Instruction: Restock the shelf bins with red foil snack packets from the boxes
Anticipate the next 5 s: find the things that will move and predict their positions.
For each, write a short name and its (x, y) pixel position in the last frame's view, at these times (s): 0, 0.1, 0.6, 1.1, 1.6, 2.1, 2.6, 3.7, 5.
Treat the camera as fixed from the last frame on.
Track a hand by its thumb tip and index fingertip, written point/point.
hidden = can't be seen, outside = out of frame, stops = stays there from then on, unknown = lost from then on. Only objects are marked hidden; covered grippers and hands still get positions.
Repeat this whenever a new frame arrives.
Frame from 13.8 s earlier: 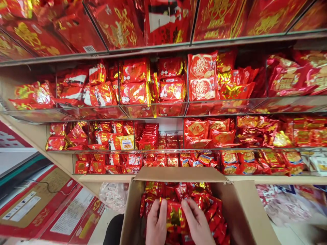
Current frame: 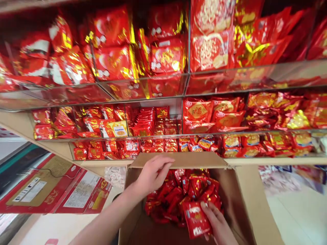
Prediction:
red and gold foil snack packet: (197, 218) (196, 215) (184, 216) (169, 209) (175, 201) (167, 165) (158, 116) (160, 116) (163, 115)
left hand: (172, 166)/(176, 164) (165, 182)/(168, 175) (173, 205)/(169, 198) (165, 201)/(176, 197) (169, 205)/(170, 195) (140, 193)/(139, 183) (133, 188)/(132, 177) (131, 189)/(131, 179) (188, 214)/(182, 186)
right hand: (203, 203)/(199, 208) (203, 199)/(202, 204) (193, 195)/(187, 199) (186, 217)/(181, 212) (183, 195)/(181, 186) (170, 172)/(168, 162) (162, 115)/(162, 115) (160, 121)/(171, 109) (208, 194)/(205, 188)

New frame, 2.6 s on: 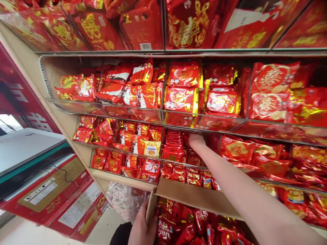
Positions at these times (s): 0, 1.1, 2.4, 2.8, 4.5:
red and gold foil snack packet: hidden hidden outside outside (212, 198)
left hand: (153, 216)/(152, 201) (151, 217)/(150, 203) outside/(217, 233) outside/(223, 243) (164, 231)/(163, 222)
right hand: (192, 139)/(191, 139) (187, 143)/(199, 134) outside outside (223, 215)/(221, 200)

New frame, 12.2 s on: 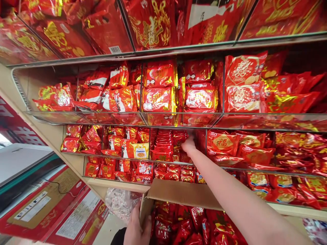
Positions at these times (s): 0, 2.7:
left hand: (147, 216)/(143, 203) outside
right hand: (179, 141)/(184, 137) outside/(217, 243)

